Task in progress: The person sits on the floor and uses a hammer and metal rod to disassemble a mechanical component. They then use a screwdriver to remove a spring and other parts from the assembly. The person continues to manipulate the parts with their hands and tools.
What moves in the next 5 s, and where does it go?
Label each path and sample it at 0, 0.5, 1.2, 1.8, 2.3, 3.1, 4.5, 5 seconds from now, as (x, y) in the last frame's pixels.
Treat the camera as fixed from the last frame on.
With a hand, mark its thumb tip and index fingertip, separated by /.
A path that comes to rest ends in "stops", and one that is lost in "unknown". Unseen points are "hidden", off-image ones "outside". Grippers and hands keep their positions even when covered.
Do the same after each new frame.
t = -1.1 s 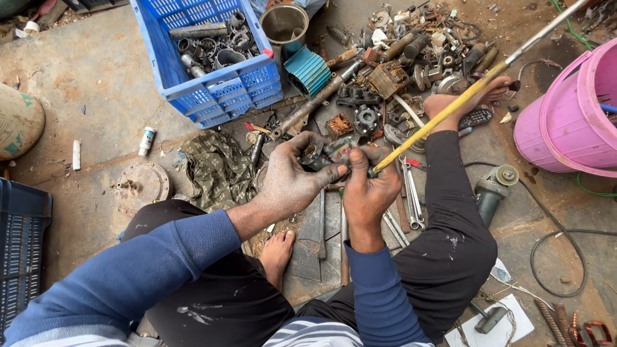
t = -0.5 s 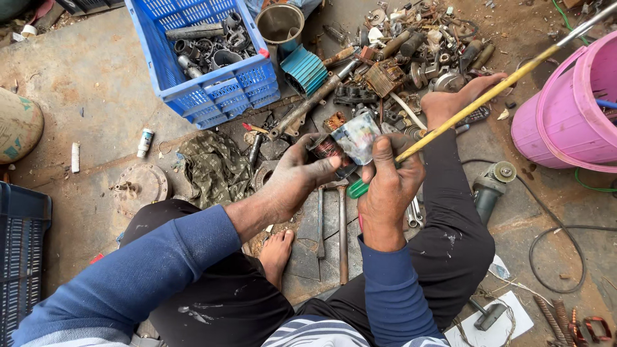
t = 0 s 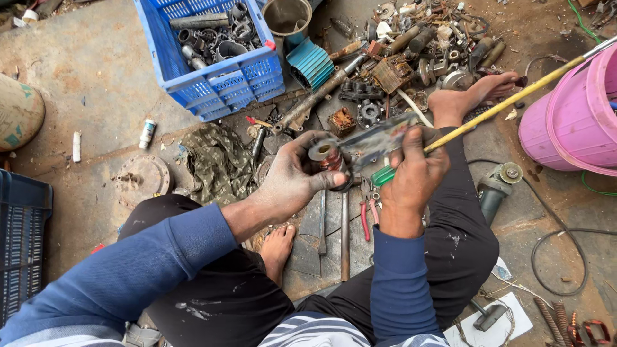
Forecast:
long yellow screwdriver with green handle: (506, 104) (427, 90) (335, 194) (327, 199) (322, 207) (373, 144) (388, 122) (415, 128)
copper wire coil on black spool: (332, 164) (310, 166) (274, 124) (261, 116) (258, 118) (281, 151) (315, 179) (316, 180)
left hand: (346, 180)/(340, 144) (314, 176)/(319, 140) (273, 130)/(273, 99) (285, 153)/(255, 82) (289, 151)/(255, 87) (287, 164)/(288, 130) (304, 178)/(319, 153) (301, 173)/(324, 162)
right hand: (420, 129)/(417, 134) (396, 143)/(396, 133) (364, 253)/(357, 218) (366, 263)/(355, 234) (349, 266)/(340, 235) (357, 214)/(367, 182) (354, 181)/(366, 167) (372, 172)/(386, 167)

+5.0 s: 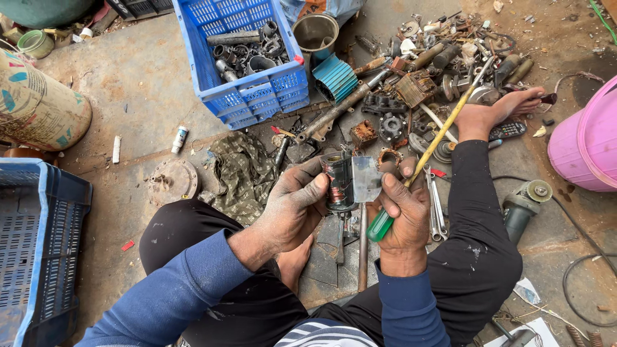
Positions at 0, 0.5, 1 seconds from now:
long yellow screwdriver with green handle: (440, 138) (465, 113) (502, 131)
whitish translucent insulation film: (366, 179) (357, 187) (495, 175)
left hand: (324, 174)/(346, 166) (345, 194)/(352, 166) (332, 205)/(347, 174)
right hand: (394, 179)/(408, 175) (376, 184)/(401, 179) (499, 160)/(489, 163)

